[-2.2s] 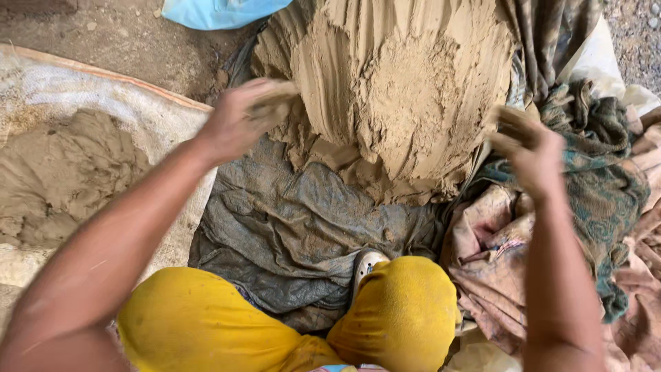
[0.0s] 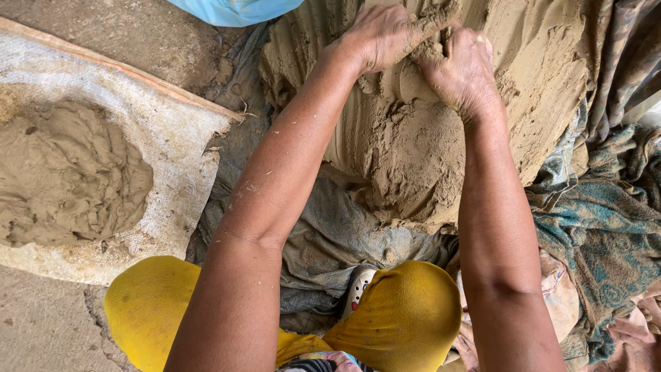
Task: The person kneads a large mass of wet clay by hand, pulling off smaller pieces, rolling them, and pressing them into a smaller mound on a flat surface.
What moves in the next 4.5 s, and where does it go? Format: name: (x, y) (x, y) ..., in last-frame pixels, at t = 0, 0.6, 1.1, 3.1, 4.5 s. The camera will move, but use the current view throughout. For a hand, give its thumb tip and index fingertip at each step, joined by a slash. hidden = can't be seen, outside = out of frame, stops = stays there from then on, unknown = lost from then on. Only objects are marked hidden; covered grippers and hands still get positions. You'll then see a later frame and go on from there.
lump of wet clay: (432, 39) (401, 132) (371, 230) (460, 138) (464, 139)
right hand: (420, 48)/(435, 42) (397, 135)/(408, 127) (378, 235)/(382, 220) (467, 133)/(504, 91) (574, 135)/(521, 75)

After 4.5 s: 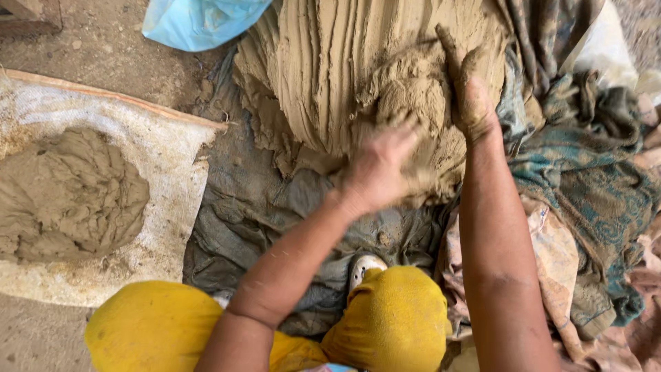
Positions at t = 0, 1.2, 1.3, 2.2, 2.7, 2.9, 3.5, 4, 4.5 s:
lump of wet clay: (411, 91) (411, 104) (407, 120) (419, 71) (415, 61) (414, 61) (417, 61) (413, 61) (417, 70)
left hand: (411, 170)/(411, 123) (369, 146)/(362, 79) (370, 146)/(374, 75) (380, 90)/(390, 34) (379, 57)/(377, 52) (371, 55)/(379, 40) (381, 71)/(380, 42) (386, 72)/(377, 36) (386, 80)/(377, 53)
right hand: (487, 51)/(445, 31) (424, 148)/(457, 76) (419, 171)/(460, 85) (442, 118)/(449, 63) (409, 113)/(418, 106) (404, 102)/(420, 98) (540, 184)/(547, 179) (505, 170)/(580, 144) (445, 98)/(477, 75)

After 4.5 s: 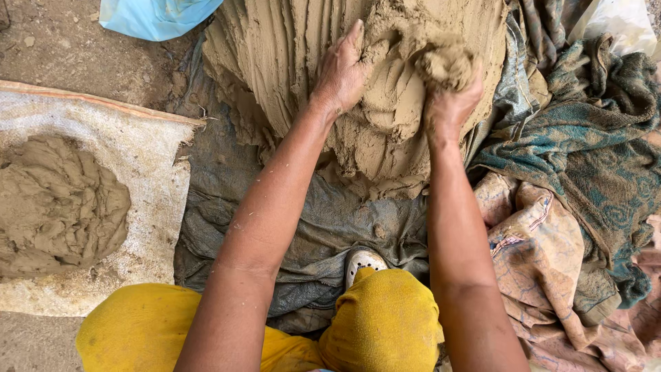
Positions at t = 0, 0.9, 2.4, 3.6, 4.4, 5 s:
lump of wet clay: (405, 43) (402, 34) (399, 34) (395, 31) (387, 33) (406, 108)
left hand: (370, 59)/(358, 27) (369, 48)/(351, 15) (369, 52)/(352, 15) (384, 54)/(353, 15) (373, 57)/(339, 19) (374, 159)/(369, 66)
right hand: (438, 73)/(473, 46) (457, 110)/(495, 94) (421, 133)/(412, 116) unknown

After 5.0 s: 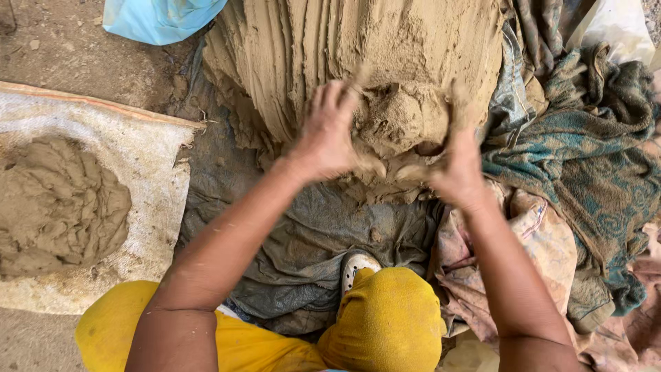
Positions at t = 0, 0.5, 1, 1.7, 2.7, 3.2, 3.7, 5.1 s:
lump of wet clay: (401, 117) (410, 48) (400, 147) (400, 105) (400, 128) (407, 86) (400, 137) (434, 199)
left hand: (370, 165)/(364, 75) (350, 59)/(363, 36) (361, 159)/(368, 94) (352, 115)/(366, 59) (371, 159)/(375, 84) (382, 60)/(390, 50) (388, 176)/(371, 146) (389, 180)/(383, 167)
right hand: (423, 167)/(459, 89) (451, 80)/(450, 51) (401, 183)/(437, 108) (408, 136)/(440, 73) (395, 169)/(436, 112) (424, 98)/(430, 73) (418, 119)/(433, 113) (409, 205)/(426, 197)

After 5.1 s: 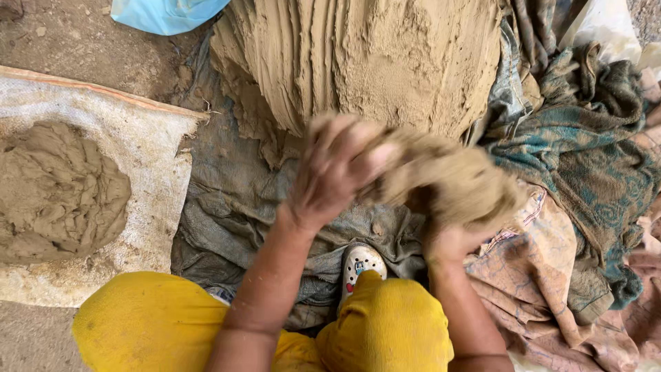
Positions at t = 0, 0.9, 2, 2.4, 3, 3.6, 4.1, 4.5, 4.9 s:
lump of wet clay: (439, 176) (418, 110) (437, 63) (425, 88) (446, 43) (427, 104) (445, 49) (466, 123) (396, 75)
left hand: (396, 157)/(391, 141) (390, 116)/(390, 65) (397, 75)/(402, 28) (393, 125)/(395, 47) (397, 36)/(413, 18) (400, 128)/(414, 69) (406, 40)/(414, 28) (418, 98)/(417, 82) (357, 85)/(361, 48)
right hand: (412, 187)/(430, 175) (407, 134)/(454, 80) (454, 87)/(462, 65) (422, 131)/(469, 71) (456, 75)/(467, 50) (405, 128)/(458, 82) (446, 62)/(471, 35) (468, 111)/(496, 103) (415, 118)/(445, 72)

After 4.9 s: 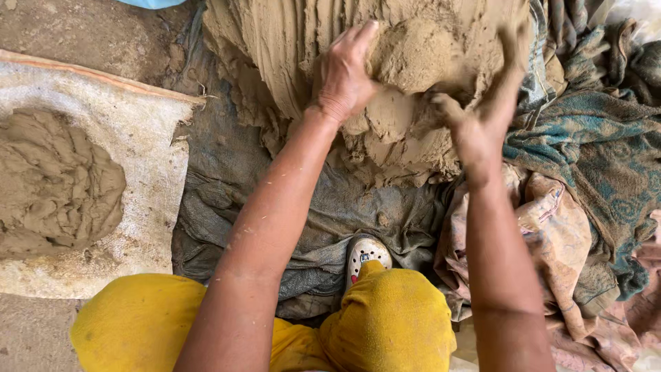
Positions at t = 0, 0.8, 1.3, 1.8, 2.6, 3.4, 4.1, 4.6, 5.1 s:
lump of wet clay: (415, 55) (412, 61) (412, 52) (417, 42) (425, 70) (422, 78) (428, 43) (427, 29) (428, 34)
left hand: (370, 65)/(377, 23) (360, 56)/(378, 18) (361, 51)/(376, 11) (363, 56)/(381, 4) (380, 54)/(401, 27) (389, 65)/(408, 39) (407, 64)/(401, 20) (378, 24)/(385, 15) (379, 25)/(395, 1)
right hand: (438, 109)/(477, 58) (392, 142)/(397, 130) (506, 213)/(495, 207) unknown

